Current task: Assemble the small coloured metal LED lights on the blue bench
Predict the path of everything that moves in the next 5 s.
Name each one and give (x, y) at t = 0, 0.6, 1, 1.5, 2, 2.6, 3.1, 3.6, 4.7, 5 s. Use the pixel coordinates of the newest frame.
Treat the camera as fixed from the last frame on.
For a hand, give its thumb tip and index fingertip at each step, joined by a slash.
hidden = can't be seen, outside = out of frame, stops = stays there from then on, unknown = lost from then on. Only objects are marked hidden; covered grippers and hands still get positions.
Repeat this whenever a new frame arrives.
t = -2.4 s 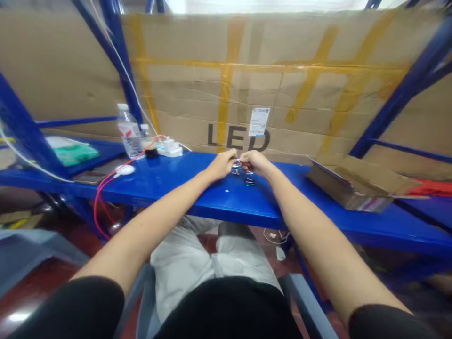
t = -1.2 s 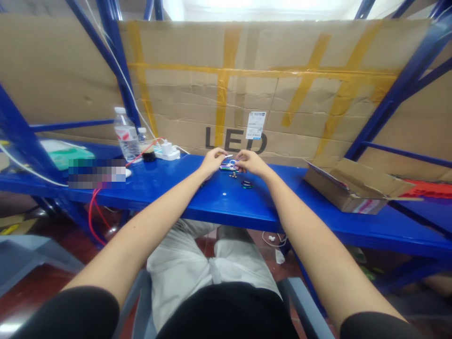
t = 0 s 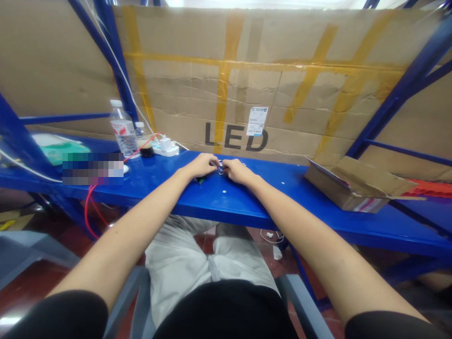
silver metal LED light: (220, 165) (223, 156) (221, 159) (222, 160) (223, 160) (223, 159) (224, 159) (224, 159) (226, 159) (229, 150)
left hand: (216, 169)/(220, 167) (228, 154)/(230, 149) (206, 130)/(223, 138) (201, 129)/(223, 141) (198, 131)/(223, 140) (198, 131)/(223, 140) (199, 132)/(223, 140) (201, 132)/(224, 142) (215, 139)/(225, 147) (227, 153)/(226, 153)
right hand: (227, 170)/(223, 172) (224, 157)/(224, 164) (223, 161)/(226, 167) (222, 161)/(225, 167) (223, 161)/(226, 167) (225, 161)/(226, 166) (225, 161)/(228, 166) (227, 159)/(231, 165) (227, 159)/(231, 165) (231, 157)/(230, 155)

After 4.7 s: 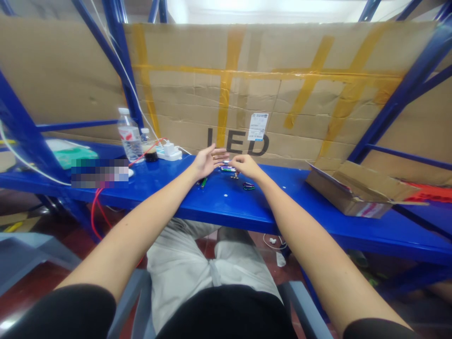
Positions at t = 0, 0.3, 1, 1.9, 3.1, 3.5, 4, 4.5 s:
silver metal LED light: (227, 163) (231, 154) (230, 162) stops
left hand: (217, 144)/(227, 152) (229, 157)/(228, 158) (222, 164)/(224, 164) (207, 183)/(205, 178) (205, 178)/(208, 176) (211, 179)/(210, 177) (225, 176)/(224, 177) (225, 174)/(228, 175)
right hand: (228, 163)/(233, 169) (233, 161)/(232, 159) (238, 163)/(233, 164) (249, 168)/(242, 169) stops

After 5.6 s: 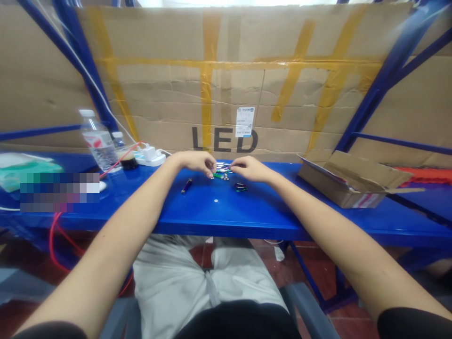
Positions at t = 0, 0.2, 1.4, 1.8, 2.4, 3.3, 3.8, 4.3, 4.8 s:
left hand: (212, 179)/(213, 176) (224, 170)/(224, 165) (225, 184)/(229, 186) (224, 184)/(229, 184) (238, 168)/(239, 169) (236, 165)/(238, 165) (237, 160)/(238, 160) (233, 163)/(233, 159) (220, 183)/(221, 183)
right hand: (231, 169)/(228, 172) (227, 171)/(229, 176) (240, 171)/(235, 169) (241, 173)/(236, 172) (236, 172)/(236, 169) (237, 170)/(237, 166) (235, 164)/(235, 159) (237, 165)/(238, 161) (235, 175)/(237, 170)

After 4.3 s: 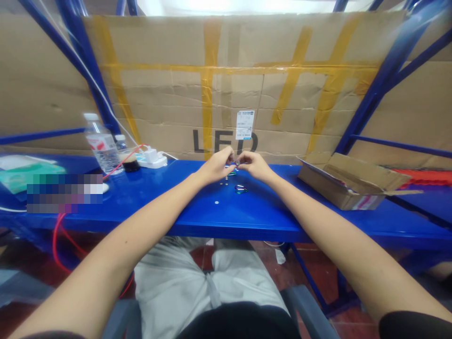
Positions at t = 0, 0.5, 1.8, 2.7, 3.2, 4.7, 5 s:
left hand: (233, 165)/(233, 162) (220, 185)/(222, 185) (235, 176)/(236, 175) (222, 185)/(226, 186) (229, 174)/(231, 174) (210, 147)/(210, 146) (209, 148)/(209, 146)
right hand: (237, 168)/(238, 163) (236, 178)/(237, 172) (235, 182)/(232, 176) (236, 182)/(235, 177) (237, 181)/(235, 176) (211, 179)/(214, 179) (215, 176)/(211, 180)

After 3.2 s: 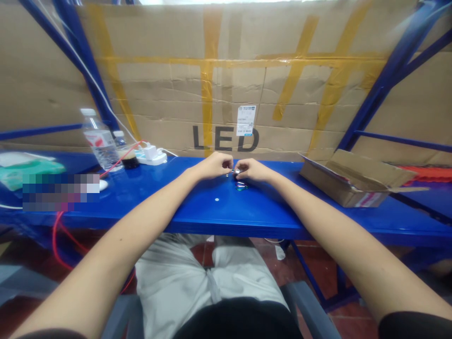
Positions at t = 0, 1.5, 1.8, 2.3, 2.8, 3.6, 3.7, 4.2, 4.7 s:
green metal LED light: hidden (209, 151) (208, 151) (217, 155) (220, 157) (223, 161) (223, 160) (224, 160) (222, 156)
left hand: (229, 171)/(231, 171) (211, 144)/(210, 142) (209, 144)/(210, 142) (225, 158)/(226, 156) (226, 161)/(226, 160) (226, 163)/(226, 162) (226, 161)/(226, 162) (227, 159)/(226, 162) (220, 157)/(222, 156)
right hand: (237, 178)/(235, 173) (211, 176)/(215, 176) (215, 173)/(211, 177) (229, 155)/(227, 157) (230, 158)/(231, 163) (230, 161)/(234, 166) (230, 161)/(234, 166) (229, 162)/(234, 164) (246, 188)/(244, 185)

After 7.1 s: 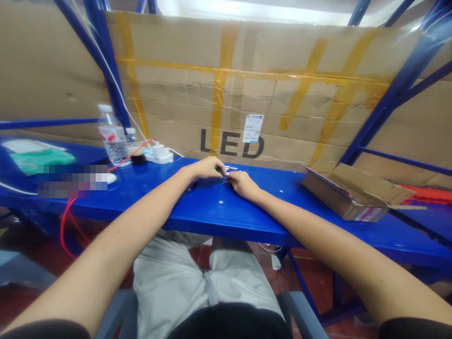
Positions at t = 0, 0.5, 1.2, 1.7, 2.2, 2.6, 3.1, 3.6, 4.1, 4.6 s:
green metal LED light: (220, 170) (221, 161) (231, 167) stops
left hand: (221, 177)/(226, 177) (226, 168)/(225, 162) (234, 166)/(238, 160) (210, 136)/(232, 147) (208, 137)/(231, 149) stops
right hand: (230, 180)/(223, 183) (227, 176)/(228, 173) (229, 172)/(233, 173) (230, 172)/(236, 175) (232, 172)/(230, 177) stops

